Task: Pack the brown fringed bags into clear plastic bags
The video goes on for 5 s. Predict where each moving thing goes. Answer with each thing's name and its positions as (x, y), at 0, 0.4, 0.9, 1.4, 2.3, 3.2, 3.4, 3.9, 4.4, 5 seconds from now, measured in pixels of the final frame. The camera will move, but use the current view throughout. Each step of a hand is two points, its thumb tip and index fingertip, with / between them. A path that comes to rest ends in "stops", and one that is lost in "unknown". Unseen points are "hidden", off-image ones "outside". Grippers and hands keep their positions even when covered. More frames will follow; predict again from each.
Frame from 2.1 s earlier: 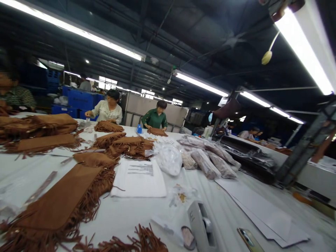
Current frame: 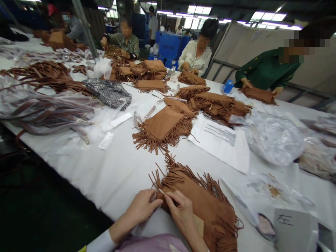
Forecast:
kraft hang tag with white string: (198, 225) (199, 225) (199, 224) (195, 217) hidden hidden hidden (154, 183) (156, 183) (143, 175)
left hand: (159, 198)/(159, 199) (163, 191)/(157, 194) (158, 186)/(152, 194) (157, 195)/(157, 189) (159, 169)/(160, 173) (159, 180)/(157, 185) (156, 176)/(155, 182) (156, 180)/(154, 176) (159, 177)/(160, 173) (163, 181)/(168, 179)
right hand: (167, 195)/(163, 198) (168, 193)/(165, 194) (166, 195)/(164, 201) (162, 193)/(160, 198) (161, 182)/(159, 188) (165, 183)/(162, 185) (165, 203)/(160, 193) (176, 194)/(169, 190) (165, 176)/(165, 169) (163, 174)/(163, 180)

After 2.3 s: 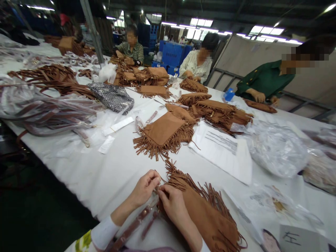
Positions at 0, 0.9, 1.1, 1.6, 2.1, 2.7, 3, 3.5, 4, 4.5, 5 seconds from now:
brown fringed suede bag: (201, 216) (200, 213) (201, 214) (200, 214) (200, 213) (199, 213) (199, 216) (192, 224) (190, 220) (196, 213) (193, 218)
kraft hang tag with white string: hidden hidden hidden (153, 190) (155, 190) (141, 181) (133, 176) (133, 186) stops
left hand: (159, 177)/(159, 181) (158, 188)/(156, 193) (155, 184)/(154, 190) (155, 188)/(154, 183) (158, 185)/(159, 181) (162, 190)/(167, 187) (132, 170)/(132, 166) (147, 198)/(147, 203) (174, 214)/(168, 203) (171, 205)/(170, 203) (166, 206)/(163, 203)
right hand: (160, 190)/(159, 197) (164, 191)/(161, 193) (164, 214)/(159, 202) (176, 205)/(169, 199) (164, 184)/(164, 177) (163, 182)/(162, 189) (174, 190)/(173, 187) outside outside outside outside

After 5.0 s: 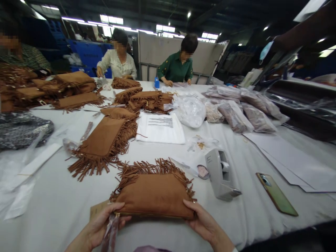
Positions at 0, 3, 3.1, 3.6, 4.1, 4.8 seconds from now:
brown fringed suede bag: (154, 193) (154, 192) (153, 190) (154, 188) (151, 187) (154, 188)
kraft hang tag with white string: (99, 210) (110, 186) (113, 185) (148, 188) (139, 196) (140, 203)
left hand: (125, 204)/(124, 203) (126, 184)/(125, 172) (124, 186)/(126, 173) (141, 194)/(147, 182) (154, 214)/(161, 196) (110, 200)/(107, 188)
right hand: (184, 199)/(181, 196) (183, 177)/(179, 169) (180, 178)/(176, 170) (157, 187)/(152, 184) (169, 188)/(171, 177) (155, 210)/(152, 195)

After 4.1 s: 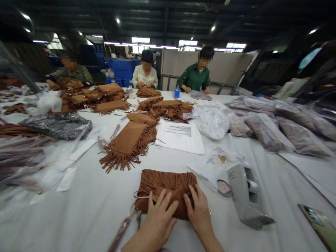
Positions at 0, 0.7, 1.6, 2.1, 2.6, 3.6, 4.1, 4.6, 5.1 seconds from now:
brown fringed suede bag: (168, 193) (169, 195) (170, 195) (170, 195) (170, 193) (169, 200) (172, 198) (170, 198) (169, 196)
kraft hang tag with white string: (155, 199) (156, 206) (157, 195) (158, 195) (158, 193) hidden hidden (159, 200) (152, 196)
white tissue paper strip: (202, 177) (202, 177) (202, 177) (202, 177) (202, 177) (202, 177) (204, 173) (196, 176) (161, 184)
left hand: (170, 219)/(179, 203) (132, 195)/(129, 184) (127, 235)/(142, 228) (128, 241)/(139, 241) (147, 215)/(150, 217) unknown
right hand: (187, 197)/(189, 187) (171, 217)/(169, 201) (161, 209)/(158, 192) (163, 209)/(158, 193) (163, 205)/(159, 191) (167, 190)/(167, 180) (205, 176)/(203, 176) (200, 177)/(198, 178) (165, 194)/(162, 197)

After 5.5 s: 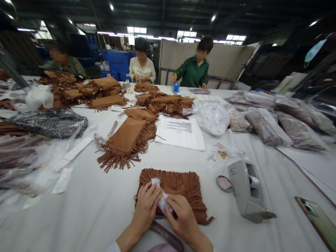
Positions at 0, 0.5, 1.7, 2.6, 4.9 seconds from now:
brown fringed suede bag: (171, 195) (172, 195) (169, 196) (170, 195) (170, 180)
white tissue paper strip: (160, 195) (163, 199) (177, 191) (171, 193) hidden
right hand: (166, 208)/(162, 202) (170, 242)/(171, 237) (201, 192)/(204, 205) (198, 190)/(194, 180) (199, 177)/(195, 174)

